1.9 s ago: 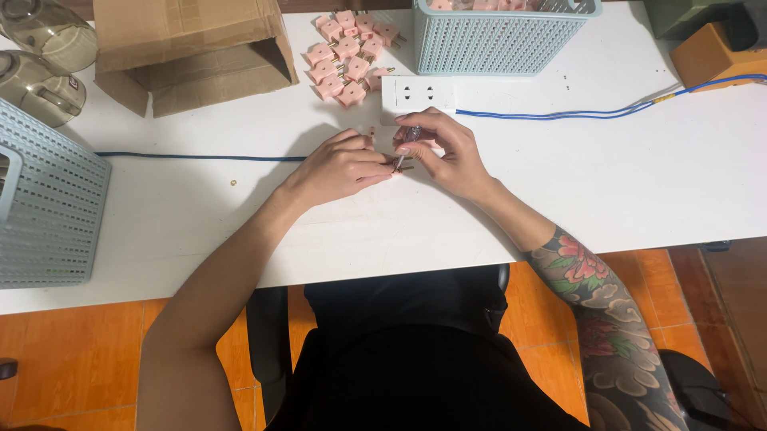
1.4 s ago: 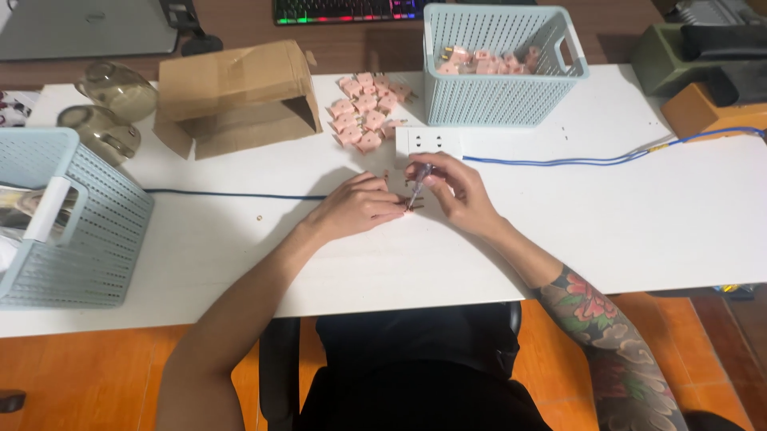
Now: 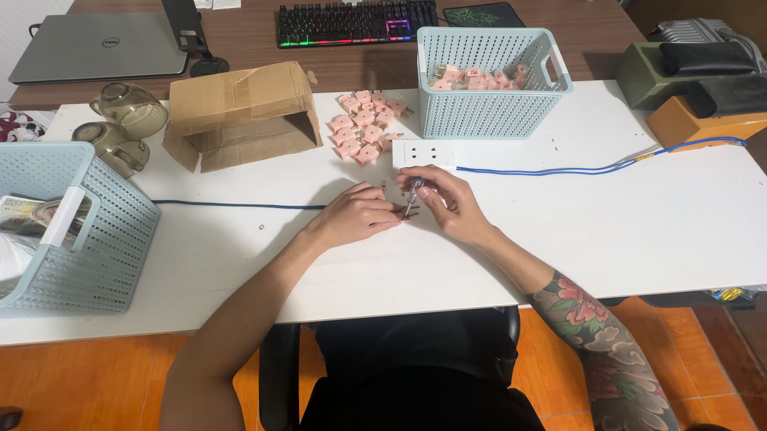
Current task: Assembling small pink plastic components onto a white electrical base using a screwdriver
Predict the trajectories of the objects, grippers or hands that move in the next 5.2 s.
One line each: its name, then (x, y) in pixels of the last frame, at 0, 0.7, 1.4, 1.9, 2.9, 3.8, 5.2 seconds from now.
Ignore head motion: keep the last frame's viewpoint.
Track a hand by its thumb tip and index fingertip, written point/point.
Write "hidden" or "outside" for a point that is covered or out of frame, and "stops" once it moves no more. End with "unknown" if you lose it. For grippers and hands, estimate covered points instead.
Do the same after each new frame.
clear-handled screwdriver: (412, 194) (411, 195) (412, 191) (433, 163) (430, 199) (426, 205) (423, 202)
left hand: (399, 222)/(395, 224) (398, 222)/(392, 223) (399, 222)/(391, 224) (399, 223)/(400, 221) (392, 219)/(392, 209) stops
right hand: (416, 190)/(401, 172) (415, 189)/(399, 175) (415, 191)/(404, 170) (433, 173)/(431, 143) (410, 205)/(416, 201) (404, 210)/(406, 203) (406, 208)/(410, 201)

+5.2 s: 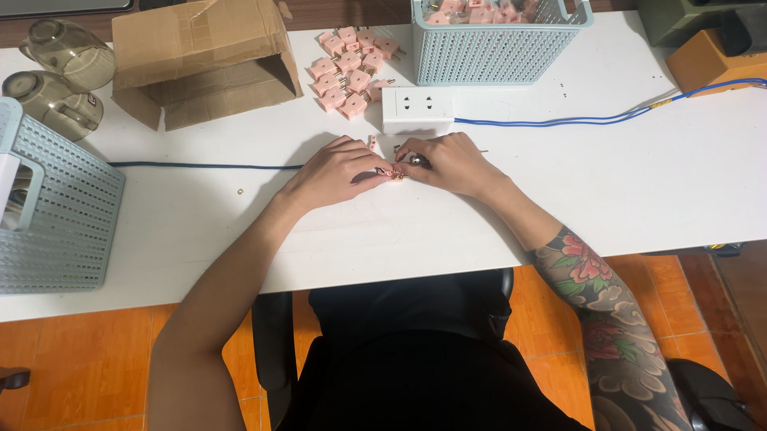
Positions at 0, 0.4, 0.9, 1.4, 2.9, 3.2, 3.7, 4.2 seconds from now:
clear-handled screwdriver: (418, 159) (426, 158) (420, 165) (420, 163) (451, 114) (442, 114) (426, 125) (416, 137)
left hand: (385, 179)/(387, 170) (383, 174)/(385, 169) (382, 172)/(383, 168) (377, 166)/(377, 164) (399, 173)/(400, 156) (399, 175)/(400, 158) (401, 177)/(401, 165) (400, 182)/(393, 168)
right hand: (399, 167)/(404, 158) (406, 162)/(406, 154) (394, 184)/(402, 161) (397, 180)/(404, 161) (436, 118)/(440, 109) (430, 123)/(425, 106) (423, 131)/(417, 106) (413, 138)/(403, 112)

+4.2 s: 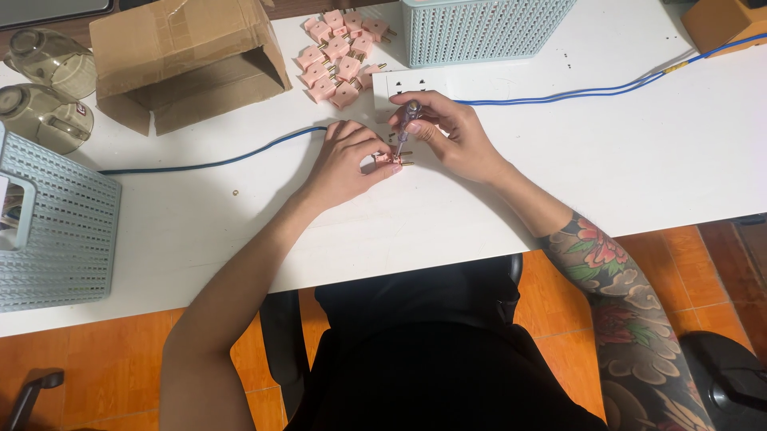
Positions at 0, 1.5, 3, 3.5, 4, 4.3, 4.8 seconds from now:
clear-handled screwdriver: (407, 123) (404, 125) (418, 147) (414, 147) (413, 145) (418, 127) (419, 139)
pink plug body with metal prongs: (389, 159) (390, 156) (386, 160) (385, 161) (385, 153) (372, 131) (345, 105)
pink plug cover: (429, 132) (429, 132) (389, 157) (387, 158) (384, 151) (370, 129) (342, 104)
left hand: (397, 170)/(389, 156) (399, 168)/(389, 155) (377, 175)/(373, 152) (377, 175)/(373, 153) (381, 145)/(379, 127) (370, 123)/(373, 105) (339, 108)/(341, 88)
right hand: (404, 124)/(392, 97) (400, 119)/(394, 101) (395, 169)/(396, 147) (392, 169)/(395, 147) (388, 167)/(391, 140) (382, 149)/(387, 110) (399, 138)/(392, 132)

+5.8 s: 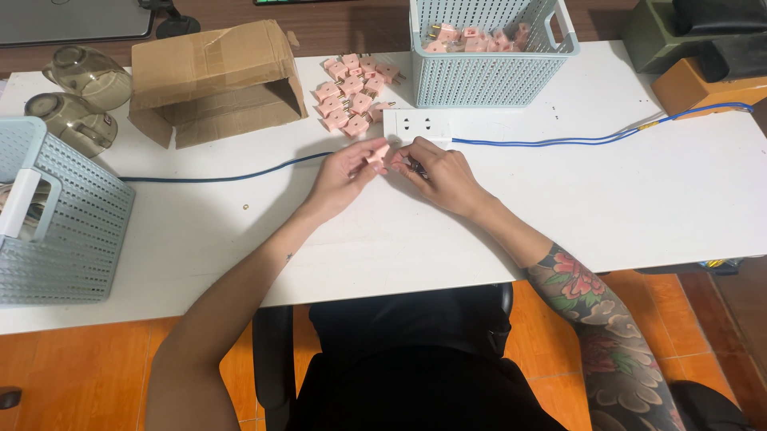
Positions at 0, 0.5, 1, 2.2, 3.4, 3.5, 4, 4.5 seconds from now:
clear-handled screwdriver: (418, 169) (427, 158) (431, 158) (420, 165) stops
pink plug body with metal prongs: (379, 154) (390, 163) (397, 161) (378, 138) (385, 151) stops
pink plug cover: (378, 153) (389, 161) (397, 161) (378, 138) (385, 151) stops
left hand: (382, 165)/(385, 138) (390, 174)/(393, 140) (396, 169)/(399, 148) (375, 147)/(371, 143) (389, 160)/(395, 148) (392, 162)/(398, 151) stops
right hand: (396, 166)/(399, 159) (393, 165)/(400, 147) (399, 149)/(399, 155) (402, 164)/(401, 158) stops

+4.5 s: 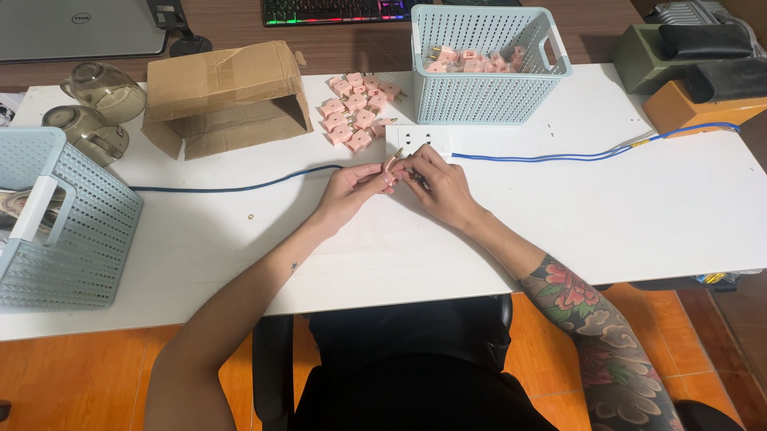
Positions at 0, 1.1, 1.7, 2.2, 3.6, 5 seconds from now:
clear-handled screwdriver: (418, 177) (407, 151) (408, 159) (402, 154) (404, 159) (407, 162)
pink plug body with metal prongs: (389, 165) (365, 137) (367, 137) (364, 137) (375, 145) (371, 143)
pink plug cover: (389, 165) (365, 137) (367, 137) (364, 137) (375, 145) (371, 143)
left hand: (395, 175)/(399, 169) (361, 148)/(366, 143) (363, 148)/(364, 140) (362, 152)/(358, 142) (370, 160)/(365, 151) (366, 158)/(361, 148)
right hand: (401, 175)/(398, 170) (411, 159)/(410, 149) (407, 163)/(407, 155) (413, 158)/(411, 152) (407, 159)/(401, 158) (400, 169)/(404, 160)

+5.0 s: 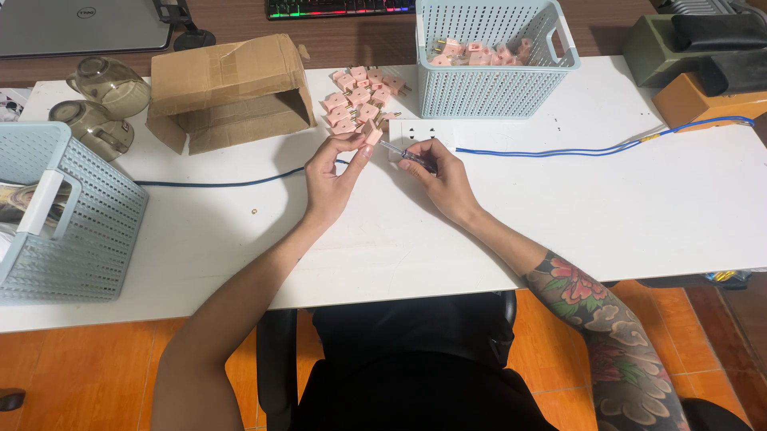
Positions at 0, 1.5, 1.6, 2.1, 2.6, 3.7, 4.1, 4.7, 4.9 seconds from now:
clear-handled screwdriver: (410, 156) hidden (420, 178) stops
pink plug body with metal prongs: (373, 136) (327, 130) (283, 139) hidden hidden hidden hidden hidden hidden
pink plug cover: (373, 136) (327, 130) (283, 139) hidden hidden hidden hidden hidden hidden
dark blue cable: (253, 182) (227, 185) (224, 183) (219, 185) (217, 184) (247, 174) (254, 175) stops
left hand: (369, 151)/(363, 142) (298, 140)/(302, 132) (310, 146)/(282, 118) (320, 160)/(302, 137) (316, 154)/(300, 136) (365, 166)/(361, 168) (372, 171)/(369, 171) (378, 180)/(377, 178) (380, 182)/(379, 177)
right hand: (403, 163)/(406, 154) (332, 139)/(331, 123) (291, 146)/(280, 128) (214, 137)/(215, 140) (205, 135)/(207, 128) (403, 151)/(398, 145) (397, 172)/(396, 160) (397, 179)/(395, 172) (397, 180)/(395, 174)

